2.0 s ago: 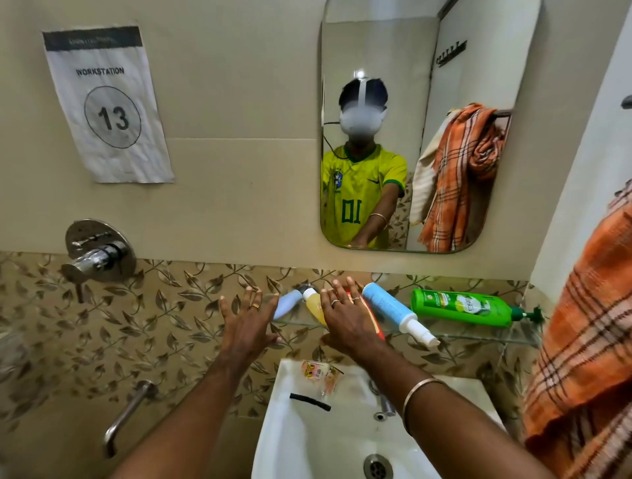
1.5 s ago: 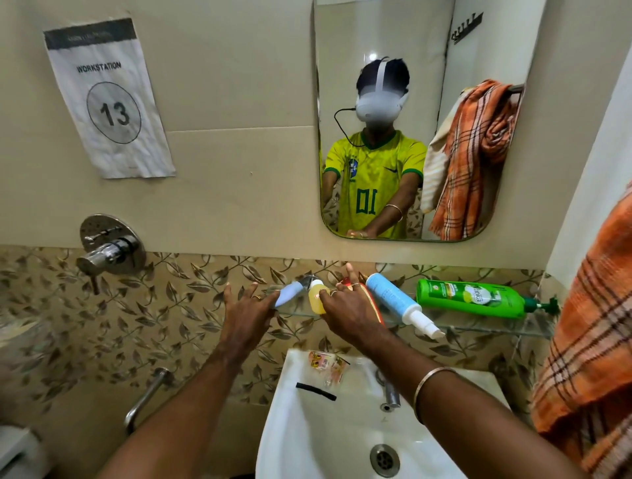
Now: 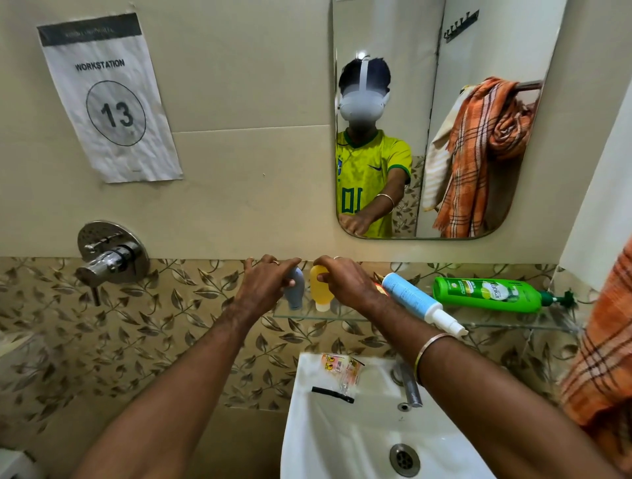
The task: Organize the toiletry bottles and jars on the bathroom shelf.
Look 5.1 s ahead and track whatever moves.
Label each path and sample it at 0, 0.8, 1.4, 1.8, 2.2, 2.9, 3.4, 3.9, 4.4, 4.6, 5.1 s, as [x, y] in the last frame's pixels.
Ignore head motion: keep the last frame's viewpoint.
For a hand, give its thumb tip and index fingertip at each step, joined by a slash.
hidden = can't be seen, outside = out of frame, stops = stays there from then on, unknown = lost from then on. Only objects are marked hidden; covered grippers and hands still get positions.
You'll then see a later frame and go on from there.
red bottle: [377, 289] [377, 289] [379, 303] [383, 307] [370, 279] [353, 272] stops
light blue bottle with white pump: [420, 302] [420, 302] [414, 300] [413, 299] [409, 280] [398, 274] [385, 276] stops
green pump bottle: [494, 294] [494, 294] [494, 294] [494, 294] [494, 294] [494, 294] [494, 294] [489, 295] [487, 294] [493, 295] [483, 267]
left hand: [286, 281]/[298, 256] [364, 320]/[360, 274] [386, 345]/[397, 323] [378, 321]/[384, 295] [363, 270]/[374, 245] [353, 249]/[363, 228] [351, 249]/[364, 227] [369, 244]/[378, 211] [453, 302]/[474, 275] [470, 307]/[469, 261] [466, 300]/[447, 281]
right hand: [324, 276]/[318, 260] [419, 276]/[390, 261] [449, 305]/[408, 292] [435, 316]/[406, 284] [411, 276]/[409, 262] [397, 276]/[396, 249] [385, 282]/[385, 246] [476, 313]/[460, 264] [494, 318]/[473, 273] [493, 315]/[471, 271] [496, 284]/[461, 262]

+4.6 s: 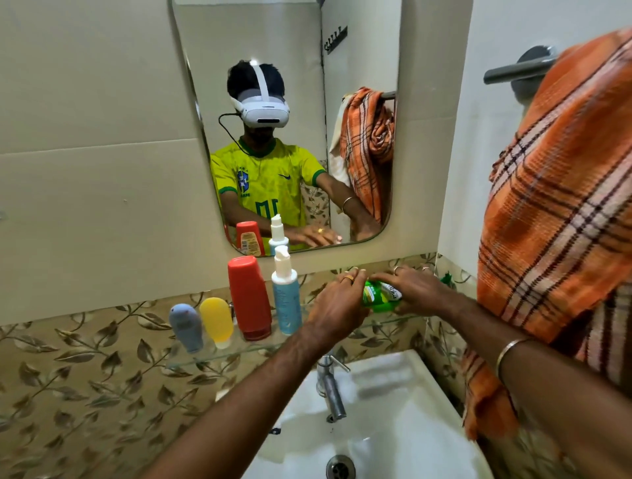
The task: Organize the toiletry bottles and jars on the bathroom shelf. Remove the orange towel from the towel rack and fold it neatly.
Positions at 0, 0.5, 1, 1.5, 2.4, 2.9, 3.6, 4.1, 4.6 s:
green pump bottle: [388, 293] [377, 268] [344, 270] [329, 269] [338, 274] [326, 276] stops
orange plaid towel: [558, 217] [558, 217] [558, 217] [558, 217] [558, 217] [558, 217] [588, 252] [571, 300] [427, 421]
left hand: [370, 310]/[363, 265] [367, 303]/[348, 287] [354, 307]/[331, 297] [342, 311]/[321, 300] [360, 314]/[335, 293] [569, 286]/[473, 216] outside outside/[609, 136] unknown
right hand: [393, 311]/[369, 272] [390, 282]/[357, 266] [353, 297]/[373, 232] [343, 301]/[350, 244] [368, 301]/[396, 237] [577, 219]/[594, 91] unknown

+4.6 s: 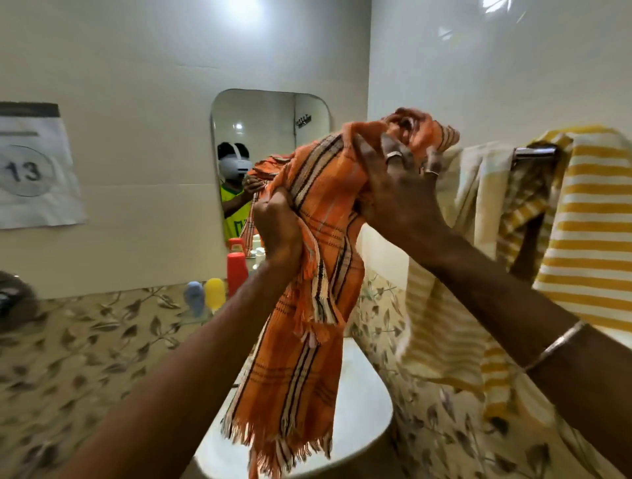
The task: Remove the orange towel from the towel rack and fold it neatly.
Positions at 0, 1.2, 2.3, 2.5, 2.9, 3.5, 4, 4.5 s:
orange plaid towel: [311, 272] outside outside outside outside outside outside outside
left hand: [280, 193]/[297, 194] [262, 452]/outside outside outside outside outside outside outside
right hand: [349, 191]/[363, 134] [274, 374]/[265, 386] outside outside outside outside outside outside

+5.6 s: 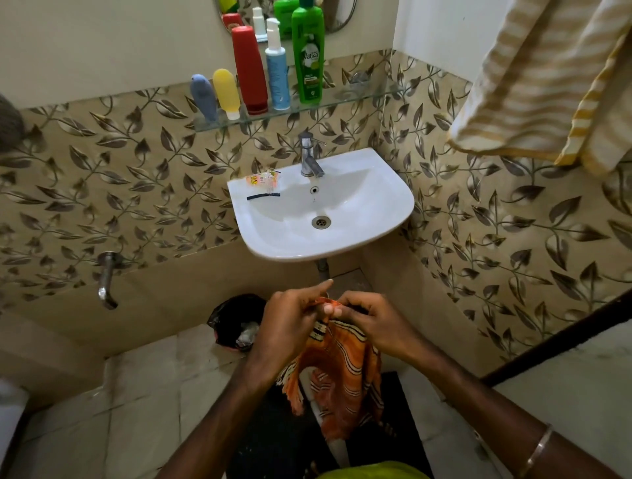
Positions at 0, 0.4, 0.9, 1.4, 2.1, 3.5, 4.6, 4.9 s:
orange plaid towel: [338, 365] [337, 369] [323, 364] [332, 353] [328, 368] [313, 383] [317, 382] [317, 387]
left hand: [328, 307]/[329, 277] [337, 308]/[335, 310] [324, 294]/[323, 297] [301, 283]/[302, 280] [325, 302]/[336, 301] [310, 309]/[326, 306] [318, 321]/[329, 288] [329, 320]/[329, 324]
right hand: [331, 306]/[333, 317] [339, 315]/[340, 319] [352, 315]/[357, 329] [348, 312]/[349, 319] [340, 312]/[345, 316] [331, 314]/[334, 321] [329, 314]/[331, 325] [333, 320]/[333, 323]

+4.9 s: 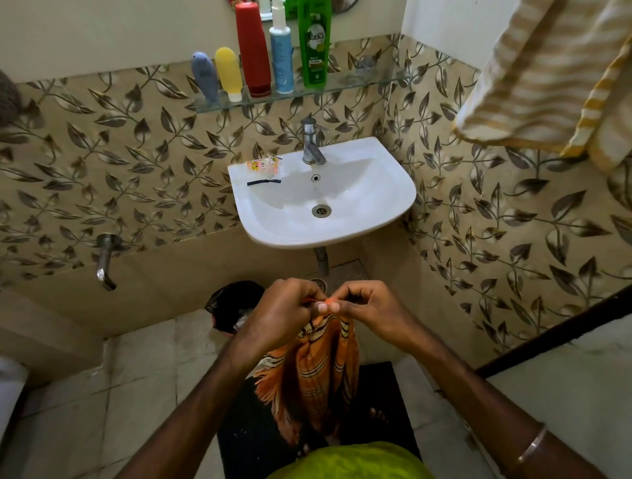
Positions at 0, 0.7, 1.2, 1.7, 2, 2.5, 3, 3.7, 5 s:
orange plaid towel: [311, 370] [296, 364] [304, 357] [316, 362] [305, 361] [301, 351] [322, 364] [311, 361] [314, 361]
left hand: [325, 306]/[325, 310] [290, 290]/[297, 293] [305, 298]/[320, 261] [310, 293]/[320, 295] [299, 285]/[307, 287] [280, 277]/[287, 272] [319, 301]/[326, 302] [301, 285]/[308, 286] [299, 292]/[308, 292]
right hand: [329, 306]/[329, 309] [329, 310]/[329, 314] [321, 299]/[318, 303] [326, 318]/[336, 318] [343, 316]/[350, 320] [336, 307]/[341, 312] [326, 307]/[330, 310] [347, 310]/[348, 319] [341, 307]/[344, 313]

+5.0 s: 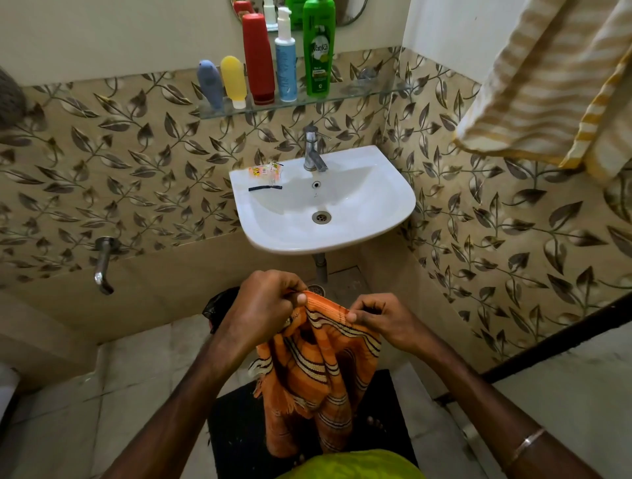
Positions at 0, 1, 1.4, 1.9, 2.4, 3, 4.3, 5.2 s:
orange plaid towel: [316, 367] [330, 374] [325, 373] [332, 372] [358, 347] [381, 311] [428, 295] [428, 310]
left hand: [302, 297]/[311, 297] [326, 306]/[333, 312] [314, 296]/[321, 301] [342, 306]/[354, 289] [362, 289]/[362, 288] [368, 263]/[371, 263] [406, 254]/[409, 256] [415, 266]/[425, 270]
right hand: [344, 313]/[346, 319] [341, 314]/[342, 321] [352, 314]/[354, 322] [343, 302]/[343, 309] [369, 288]/[370, 298] [406, 263]/[407, 268] [439, 255]/[441, 258] [429, 268]/[431, 270]

